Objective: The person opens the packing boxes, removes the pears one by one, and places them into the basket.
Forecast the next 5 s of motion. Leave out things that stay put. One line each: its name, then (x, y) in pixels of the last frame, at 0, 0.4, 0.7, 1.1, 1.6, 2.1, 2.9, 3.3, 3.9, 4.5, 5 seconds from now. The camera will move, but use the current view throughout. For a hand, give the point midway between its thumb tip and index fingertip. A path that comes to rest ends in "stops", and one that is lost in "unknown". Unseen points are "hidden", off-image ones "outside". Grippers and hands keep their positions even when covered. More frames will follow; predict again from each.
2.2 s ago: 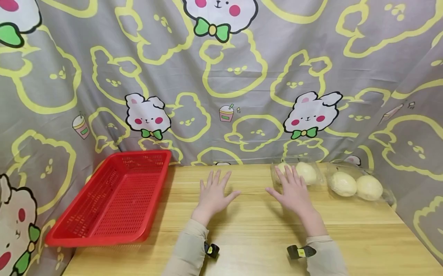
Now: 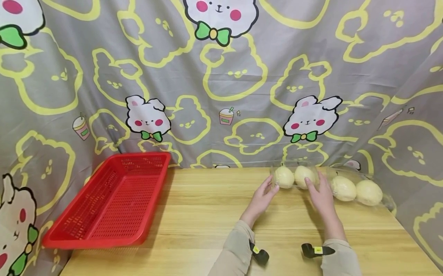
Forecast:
clear plastic clamshell box with two pears: (294, 176) (294, 176) (289, 175) (280, 176) (266, 177) (253, 178) (238, 183) (233, 189) stops
left hand: (277, 181) (276, 181) (271, 179) (259, 177) (245, 175) (230, 176) (213, 185) (207, 193) (205, 195) (209, 195) (210, 195)
right hand: (316, 175) (315, 175) (309, 176) (299, 176) (285, 178) (272, 180) (261, 186) (259, 189) (259, 188) (258, 186) (244, 201)

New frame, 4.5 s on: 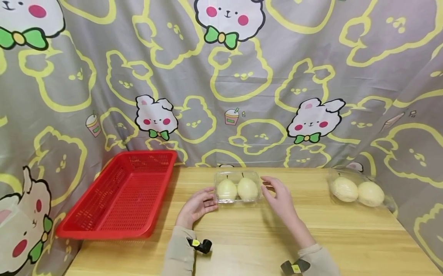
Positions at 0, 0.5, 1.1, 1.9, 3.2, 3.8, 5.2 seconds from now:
right hand: (262, 184) (248, 198) (238, 206) (235, 202) (229, 201) stops

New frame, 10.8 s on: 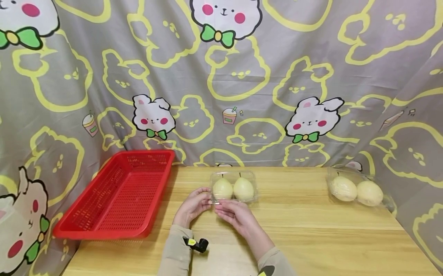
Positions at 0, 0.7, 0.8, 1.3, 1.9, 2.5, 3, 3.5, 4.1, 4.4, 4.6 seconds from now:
left hand: (210, 195) (206, 192) (204, 191) (203, 181) (216, 176) (239, 188) (253, 203) (249, 205) (244, 204) stops
right hand: (221, 204) (238, 194) (243, 191) (262, 181) (266, 183) (259, 191) (258, 194) (257, 196) stops

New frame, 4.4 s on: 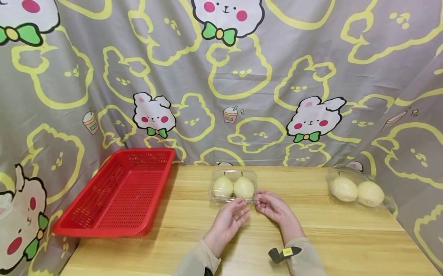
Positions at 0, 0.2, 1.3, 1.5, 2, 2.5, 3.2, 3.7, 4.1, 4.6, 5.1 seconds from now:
left hand: (243, 202) (243, 200) (243, 203) (242, 203) (242, 202) (243, 202) (242, 197) (233, 191) (217, 185) (210, 182) (205, 178)

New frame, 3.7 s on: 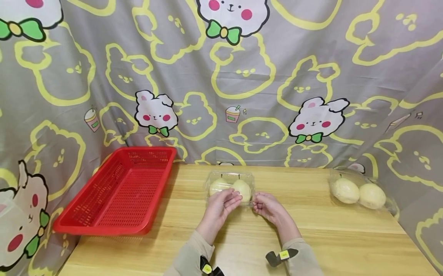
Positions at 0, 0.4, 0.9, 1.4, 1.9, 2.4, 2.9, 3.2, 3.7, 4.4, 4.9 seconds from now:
left hand: (234, 191) (219, 185) (212, 181) (206, 178) (212, 175) (215, 169) (214, 161) (213, 160) (213, 162) stops
right hand: (255, 202) (255, 201) (254, 201) (255, 201) (254, 201) (255, 200) (255, 199) (255, 200) (257, 200) (258, 188) (256, 188)

